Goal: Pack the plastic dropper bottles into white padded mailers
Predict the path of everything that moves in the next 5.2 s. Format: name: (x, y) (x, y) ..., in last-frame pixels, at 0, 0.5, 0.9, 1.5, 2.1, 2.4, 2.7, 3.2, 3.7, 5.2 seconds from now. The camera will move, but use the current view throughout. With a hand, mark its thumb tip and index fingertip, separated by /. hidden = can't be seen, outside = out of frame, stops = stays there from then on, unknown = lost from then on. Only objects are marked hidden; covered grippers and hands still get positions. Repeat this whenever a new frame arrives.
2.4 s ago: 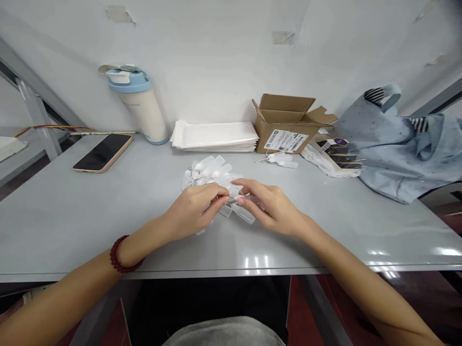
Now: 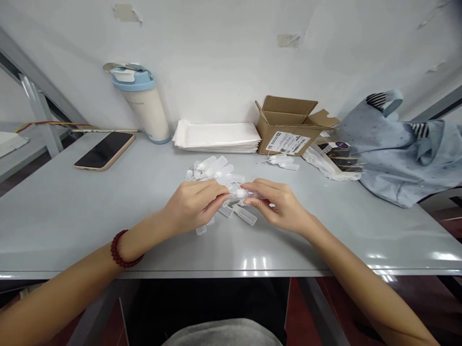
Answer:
translucent dropper bottle with white cap: (245, 194) (245, 192) (248, 186) (248, 190) (252, 186) (247, 191) (240, 180) hidden hidden hidden
translucent dropper bottle with white cap: (289, 166) (289, 166) (289, 166) (289, 166) (289, 166) (289, 166) (286, 165) (283, 164) (270, 163) (249, 182)
left hand: (224, 194)/(227, 200) (227, 193)/(230, 199) (233, 188)/(232, 190) (230, 190)/(230, 192) (224, 187)/(224, 190) (230, 194)/(228, 194) (222, 186)/(218, 191) (222, 187)/(213, 197) (220, 182)/(220, 188) (229, 188)/(224, 192)
right hand: (245, 200)/(238, 191) (246, 198)/(238, 190) (247, 193)/(240, 185) (248, 196)/(240, 187) (253, 191)/(245, 185) (246, 196)/(239, 188) (257, 178)/(255, 171) (277, 166)/(278, 157) (272, 165)/(271, 160) (255, 186)/(251, 178)

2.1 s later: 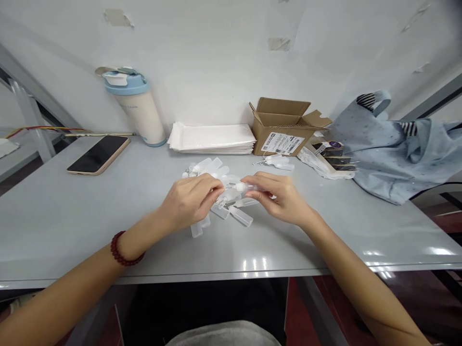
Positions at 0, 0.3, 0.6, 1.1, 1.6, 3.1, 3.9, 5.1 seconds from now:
translucent dropper bottle with white cap: (247, 187) (242, 192) (235, 182) hidden hidden hidden hidden hidden
translucent dropper bottle with white cap: (284, 166) (284, 166) (281, 165) (279, 164) (265, 164) (243, 183) (241, 188) (245, 186)
left hand: (220, 189)/(220, 192) (226, 195)/(223, 196) (217, 188)/(214, 193) (217, 189)/(208, 199) (215, 184)/(215, 190) (224, 190)/(220, 194) (223, 195)/(222, 201) (225, 197)/(225, 198)
right hand: (248, 192)/(241, 187) (241, 198)/(235, 189) (252, 179)/(251, 172) (273, 166)/(274, 158) (267, 166)/(266, 161) (250, 187)/(246, 179) (248, 191)/(243, 186) (252, 187)/(246, 182)

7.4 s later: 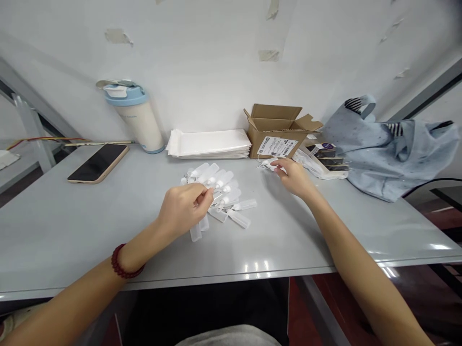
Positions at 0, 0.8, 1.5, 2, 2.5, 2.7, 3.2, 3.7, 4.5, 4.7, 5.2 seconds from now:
translucent dropper bottle with white cap: (278, 168) (274, 173) (245, 189) (241, 194) (240, 197) (241, 198) (240, 200) (237, 206) (240, 201) (240, 199) (240, 196)
left hand: (210, 189)/(202, 207) (210, 189)/(209, 199) (217, 192)/(219, 190) (217, 194)/(219, 195) (223, 199)/(224, 201) (223, 199)/(224, 201) (223, 201)/(224, 202) (223, 208)/(221, 213) (224, 205)/(224, 204) (221, 201)/(224, 206) (221, 202)/(221, 208)
right hand: (268, 168)/(269, 161) (264, 174)/(265, 166) (247, 188)/(235, 188) (242, 195)/(230, 194) (240, 199)/(228, 196) (240, 200)/(229, 196) (240, 201)/(230, 199) (236, 209)/(225, 210) (237, 204)/(228, 201) (237, 204)/(231, 197) (240, 198)/(235, 194)

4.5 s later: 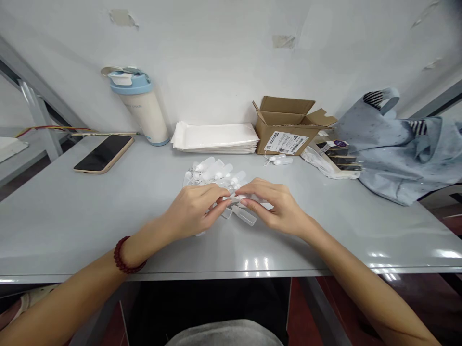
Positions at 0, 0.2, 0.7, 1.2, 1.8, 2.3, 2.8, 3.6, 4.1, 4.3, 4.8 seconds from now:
right hand: (243, 201)/(234, 197) (243, 200)/(237, 193) (247, 195)/(241, 191) (246, 197)/(240, 194) (243, 199)/(239, 194) (247, 196)/(242, 189) (246, 198)/(241, 194) (246, 197)/(241, 193) (246, 198)/(241, 191) (255, 187)/(252, 177) (278, 166)/(278, 158)

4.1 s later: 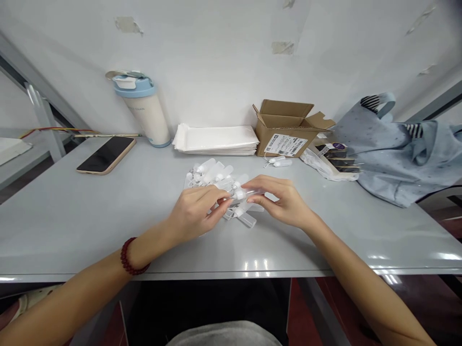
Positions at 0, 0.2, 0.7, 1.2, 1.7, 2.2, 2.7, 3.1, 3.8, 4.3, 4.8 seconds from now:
translucent dropper bottle with white cap: (283, 162) (283, 162) (284, 164) (285, 170) (268, 177) (254, 195) (254, 197) (251, 201) (249, 204) stops
left hand: (229, 200)/(230, 202) (228, 199)/(227, 205) (230, 201)/(226, 205) (227, 199)/(225, 206) (225, 194)/(227, 192) (228, 201)/(229, 204) (233, 208)/(235, 213) (233, 204)/(235, 209) (232, 204)/(234, 210) (231, 205)/(232, 212) (231, 197)/(230, 209)
right hand: (246, 199)/(241, 192) (255, 188)/(252, 179) (278, 168)/(277, 160) (278, 171)/(277, 162) (266, 170)/(266, 186) (251, 187)/(261, 205) (252, 189)/(260, 206) (249, 194)/(252, 210) (247, 196)/(252, 212) (245, 199)/(250, 214) (246, 195)/(252, 211)

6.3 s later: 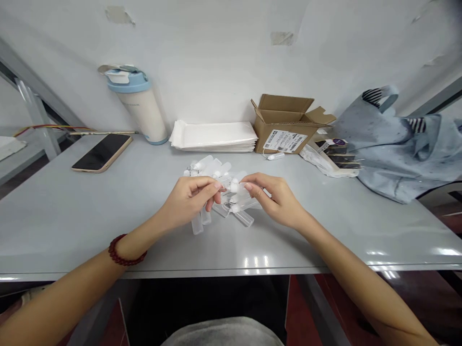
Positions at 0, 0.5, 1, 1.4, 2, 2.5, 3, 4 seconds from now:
translucent dropper bottle with white cap: (276, 156) (276, 156) (276, 156) (276, 156) (277, 156) (282, 159) (247, 182) (247, 189)
left hand: (222, 185)/(220, 203) (224, 191)/(219, 208) (224, 192)/(219, 208) (223, 199)/(214, 209) (220, 196)/(221, 195) (219, 194)/(221, 197) (219, 187)/(222, 177) (223, 193)/(225, 200)
right hand: (247, 185)/(239, 188) (245, 187)/(238, 191) (244, 189)/(237, 188) (258, 168)/(253, 169) (268, 166)/(269, 156) (273, 162)/(276, 154) (246, 186)/(239, 176) (248, 184)/(239, 181)

